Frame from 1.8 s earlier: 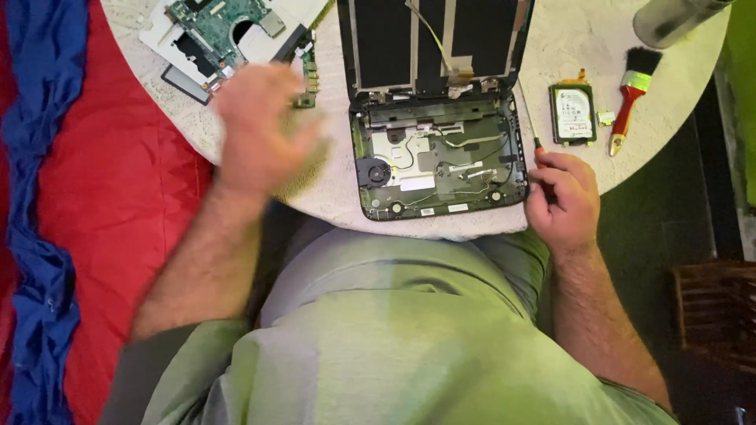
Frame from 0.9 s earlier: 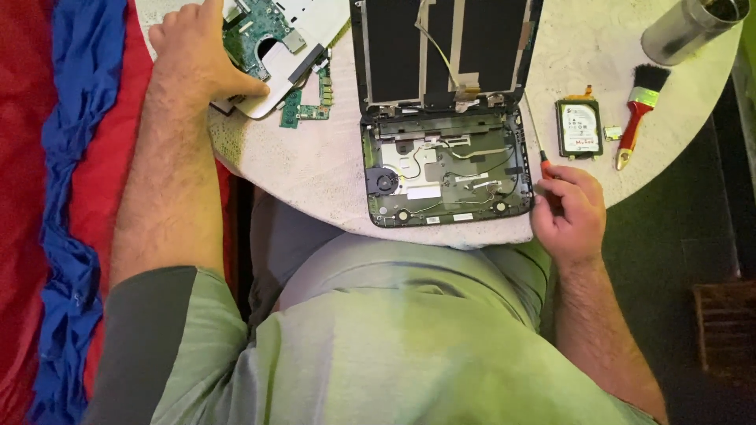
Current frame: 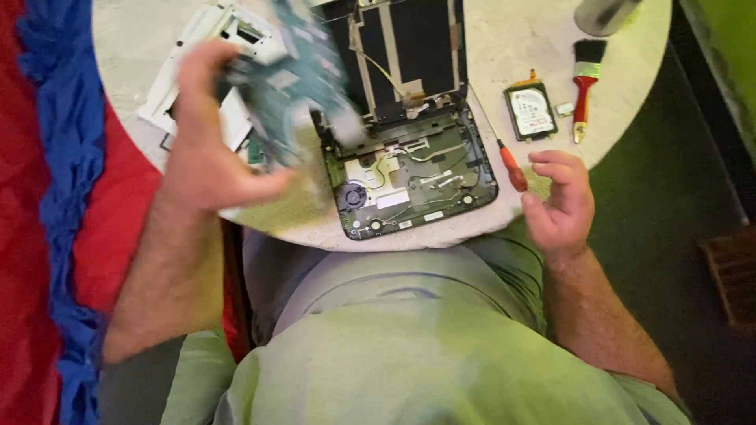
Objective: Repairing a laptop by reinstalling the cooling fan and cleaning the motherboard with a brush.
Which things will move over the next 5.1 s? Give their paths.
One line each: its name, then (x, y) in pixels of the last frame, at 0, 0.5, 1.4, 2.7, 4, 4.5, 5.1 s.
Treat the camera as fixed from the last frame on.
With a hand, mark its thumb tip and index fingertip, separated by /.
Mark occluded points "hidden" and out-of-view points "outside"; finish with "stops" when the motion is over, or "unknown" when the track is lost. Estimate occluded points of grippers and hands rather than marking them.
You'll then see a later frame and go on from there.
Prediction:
large green motherboard: (298, 83) (505, 149) (427, 104) (361, 54) (370, 46) (353, 24) (352, 40)
red-handled paintbrush: (585, 83) (585, 83) (585, 83) (441, 55) (444, 74) (396, 77) (432, 48)
left hand: (292, 156)/(234, 47) (443, 184)/(465, 75) (407, 104)/(435, 121) (347, 52)/(384, 58) (329, 46)/(366, 52) (302, 35)/(380, 38) (295, 46)/(373, 44)
right hand: (525, 191)/(532, 166) (520, 184)/(521, 164) (573, 88)/(571, 69) (431, 101)/(435, 73) (437, 128)/(418, 100) (393, 95)/(401, 81) (426, 64)/(437, 71)

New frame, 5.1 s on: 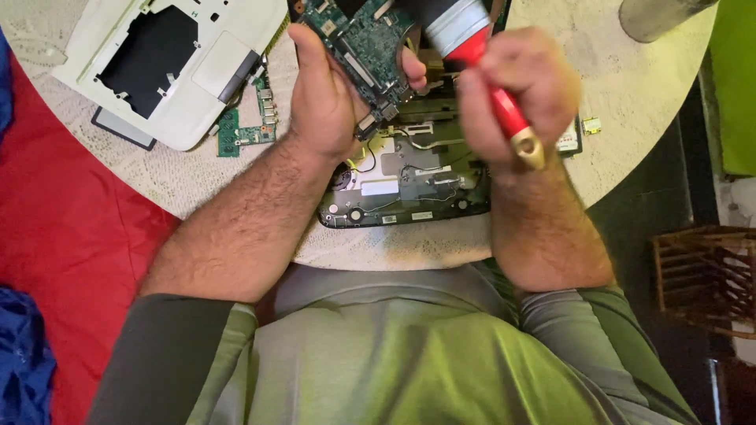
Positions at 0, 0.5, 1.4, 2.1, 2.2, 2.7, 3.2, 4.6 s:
large green motherboard: (380, 41) (378, 28) (417, 43) (404, 48) (393, 46) (389, 38) (391, 44) (384, 67)
red-handled paintbrush: (472, 53) (436, 94) (472, 101) (445, 101) (448, 127) (425, 117) (426, 127) (488, 73)
left hand: (294, 31)/(399, 36) (295, 38)/(408, 62) (352, 45)/(427, 70) (329, 35)/(405, 61) (327, 32)/(402, 63) (324, 36)/(377, 41) (326, 33)/(379, 28) (342, 33)/(391, 37)
right hand: (464, 75)/(478, 89) (442, 119)/(455, 135) (485, 115)/(479, 116) (454, 121)/(459, 126) (452, 133)/(466, 141) (419, 129)/(430, 124) (420, 127)/(428, 134) (468, 90)/(474, 104)

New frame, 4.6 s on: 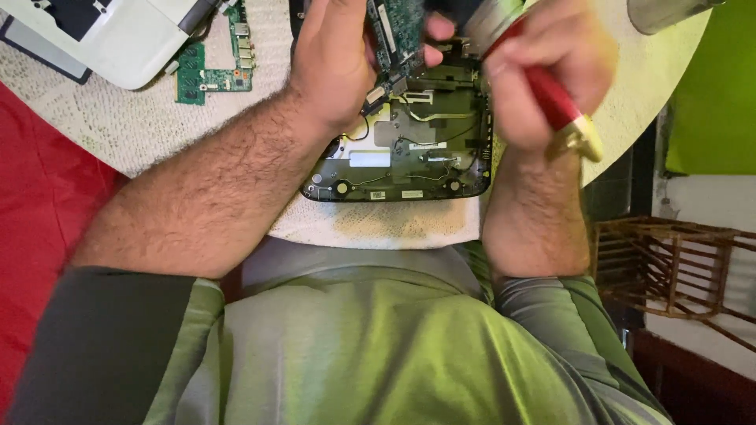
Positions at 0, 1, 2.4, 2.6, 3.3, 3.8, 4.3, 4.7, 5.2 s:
large green motherboard: (403, 18) (390, 17) (387, 13) (392, 13) (391, 13) (387, 11) (387, 13) (389, 11) outside
red-handled paintbrush: (515, 42) (412, 150) (490, 95) (469, 123) (462, 112) (439, 126) (487, 108) (488, 94) (464, 91)
left hand: outside outside outside outside outside outside outside/(369, 3) outside outside
right hand: (488, 60)/(494, 77) (397, 152)/(415, 155) (472, 113)/(475, 114) (464, 120)/(473, 134) (451, 109)/(457, 130) (436, 124)/(447, 146) (475, 111)/(477, 126) (473, 105)/(471, 124) (454, 112)/(489, 100)

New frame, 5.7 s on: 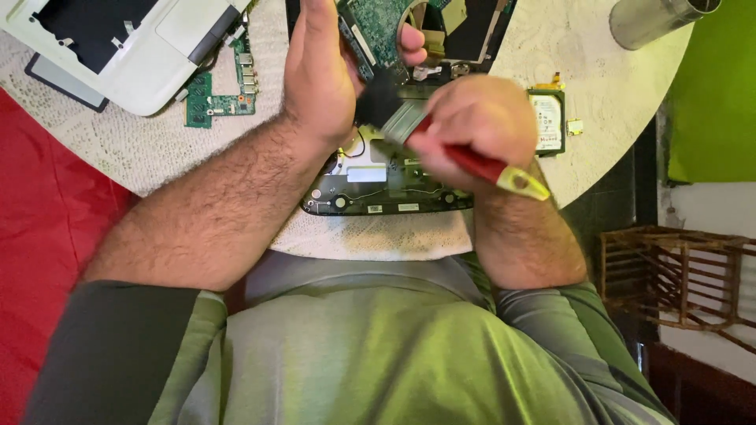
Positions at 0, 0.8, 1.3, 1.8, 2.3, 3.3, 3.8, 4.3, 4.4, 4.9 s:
large green motherboard: (384, 18) (382, 31) (379, 38) (379, 41) (391, 45) (410, 28) (412, 28) (413, 22) (395, 35) (413, 39)
red-handled paintbrush: (426, 135) (468, 96) (437, 131) (441, 121) (471, 69) (482, 94) (460, 106) (449, 104) (488, 64) (520, 55)
left hand: outside outside outside/(392, 14) outside/(401, 14) (339, 2)/(386, 34) (338, 9)/(385, 28) (338, 11)/(384, 21) (333, 4)/(383, 5) (338, 2)/(396, 2) (365, 25)/(407, 10)
right hand: (421, 131)/(443, 136) (459, 95)/(472, 114) (427, 144)/(445, 151) (437, 133)/(449, 131) (465, 101)/(467, 73) (472, 98)/(469, 101) (461, 111)/(452, 117) (435, 118)/(444, 114) (467, 79)/(485, 69) (506, 64)/(519, 61)

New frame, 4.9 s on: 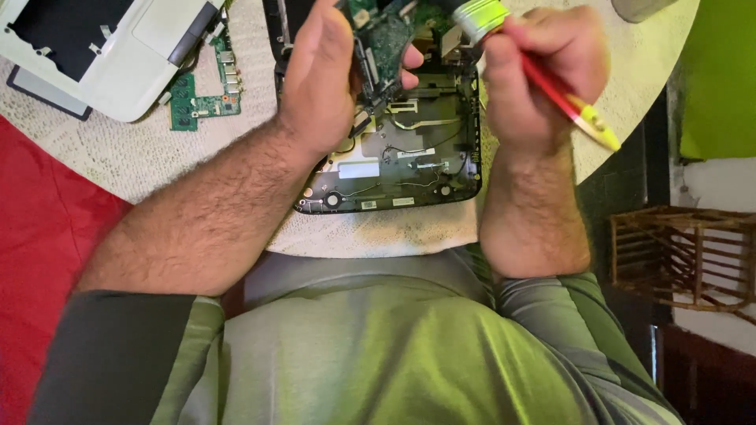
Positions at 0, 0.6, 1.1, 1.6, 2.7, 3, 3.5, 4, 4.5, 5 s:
large green motherboard: (389, 29) (380, 33) (385, 14) (382, 19) (380, 25) (384, 33) (399, 24) (402, 25) (389, 36) (401, 39)
red-handled paintbrush: (502, 40) (461, 74) (428, 106) (432, 109) (451, 81) (483, 57) (445, 115) (427, 110) (469, 71) (493, 59)
left hand: (334, 19)/outside (333, 23)/outside (310, 13)/outside (308, 14)/outside (326, 16)/(378, 14) (327, 17)/(386, 15) (334, 23)/outside (330, 21)/outside (349, 28)/outside (376, 40)/(417, 30)
right hand: (488, 50)/(503, 46) (451, 76)/(453, 104) (423, 101)/(438, 115) (427, 112)/(431, 114) (438, 87)/(445, 87) (470, 64)/(481, 66) (430, 128)/(436, 125) (423, 116)/(428, 114) (457, 89)/(473, 82) (480, 80)/(494, 79)

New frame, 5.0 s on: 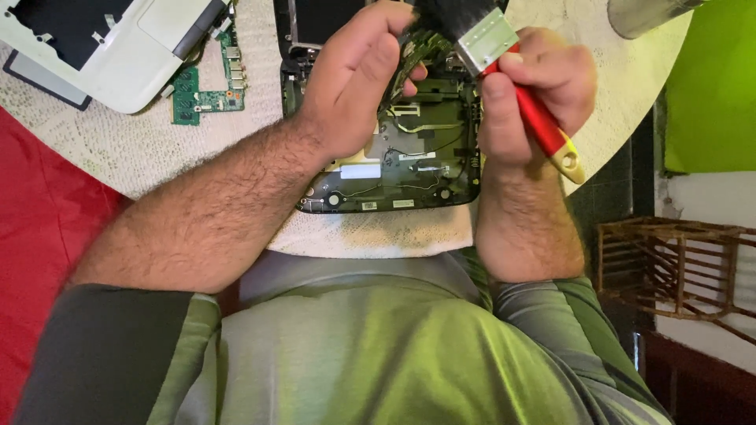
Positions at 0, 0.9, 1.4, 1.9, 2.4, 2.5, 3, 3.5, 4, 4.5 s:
large green motherboard: (415, 41) (405, 41) (424, 25) (396, 31) (398, 35) (408, 33) (400, 34) (408, 26) (405, 14) (388, 21)
red-handled paintbrush: (502, 66) (483, 81) (448, 109) (484, 70) (480, 81) (501, 56) (469, 92) (495, 49) (439, 95) (496, 40)
left hand: (392, 41)/(430, 34) (381, 27)/(423, 26) (367, 29)/(413, 14) (350, 29)/outside (364, 26)/outside (369, 28)/(418, 5) (369, 30)/(418, 13) (409, 42)/outside (366, 16)/outside (358, 12)/outside
right hand: (489, 85)/(502, 85) (466, 94)/(479, 91) (440, 115)/(450, 116) (478, 82)/(489, 69) (478, 85)/(491, 71) (494, 66)/(507, 55) (467, 98)/(475, 83) (494, 48)/(508, 40) (436, 97)/(450, 86) (493, 33)/(509, 29)

